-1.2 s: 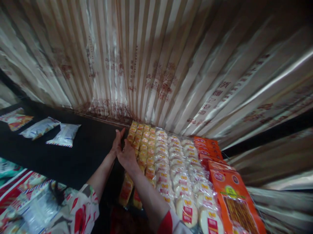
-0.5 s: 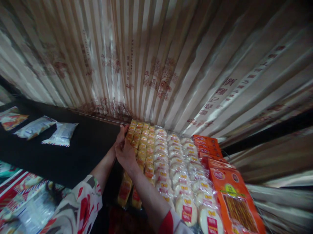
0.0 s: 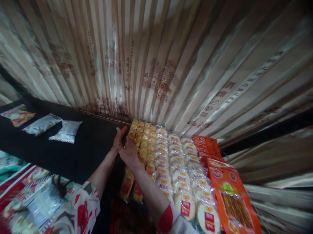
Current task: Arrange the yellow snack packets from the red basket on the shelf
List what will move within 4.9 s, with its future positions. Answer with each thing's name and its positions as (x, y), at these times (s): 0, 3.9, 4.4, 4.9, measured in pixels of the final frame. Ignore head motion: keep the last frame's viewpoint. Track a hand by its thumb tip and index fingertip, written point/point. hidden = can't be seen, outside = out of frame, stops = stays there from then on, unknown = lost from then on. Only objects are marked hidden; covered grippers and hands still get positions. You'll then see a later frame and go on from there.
left hand: (118, 128)/(127, 126) (129, 223)/(128, 216) (136, 219)/(137, 220) unknown

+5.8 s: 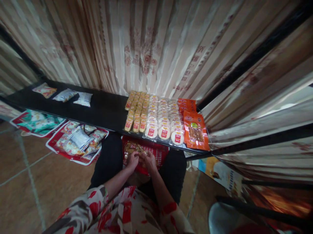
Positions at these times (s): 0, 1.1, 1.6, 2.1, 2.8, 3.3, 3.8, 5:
yellow snack packet with red label: (141, 154) (137, 152) (137, 151) (135, 152) (132, 145) (123, 133) (116, 119) (123, 107)
left hand: (136, 157)/(139, 153) (136, 149)/(136, 148) unknown
right hand: (142, 152)/(143, 154) (137, 159)/(136, 154) (141, 156)/(139, 152) (139, 155)/(138, 153) (134, 152)/(133, 151) (126, 139)/(126, 138) (118, 126)/(117, 123) unknown

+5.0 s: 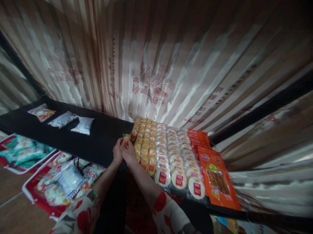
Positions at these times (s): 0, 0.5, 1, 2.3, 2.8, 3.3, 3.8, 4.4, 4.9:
yellow snack packet with red label: (127, 139) (131, 137) (131, 139) (133, 140) stops
left hand: (124, 142)/(124, 139) (128, 141)/(128, 137) (129, 141)/(130, 138) (130, 133)/(131, 129) (131, 125)/(133, 123) (133, 125)/(135, 124) unknown

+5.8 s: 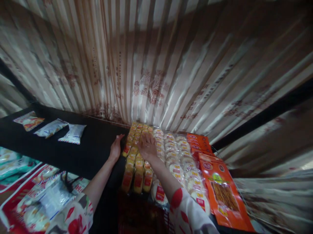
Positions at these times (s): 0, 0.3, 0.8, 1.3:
left hand: (118, 136)/(125, 136) (123, 143)/(128, 141) (139, 173)/(143, 165) (138, 209)/(145, 198)
right hand: (139, 142)/(142, 135) (138, 146)/(141, 140) (141, 167)/(140, 156) (139, 202)/(134, 188)

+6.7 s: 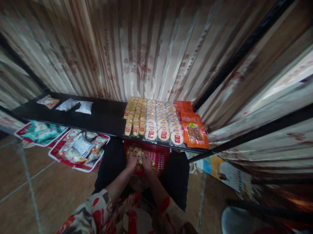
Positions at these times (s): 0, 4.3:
left hand: (137, 156)/(137, 152) (141, 160)/(144, 154)

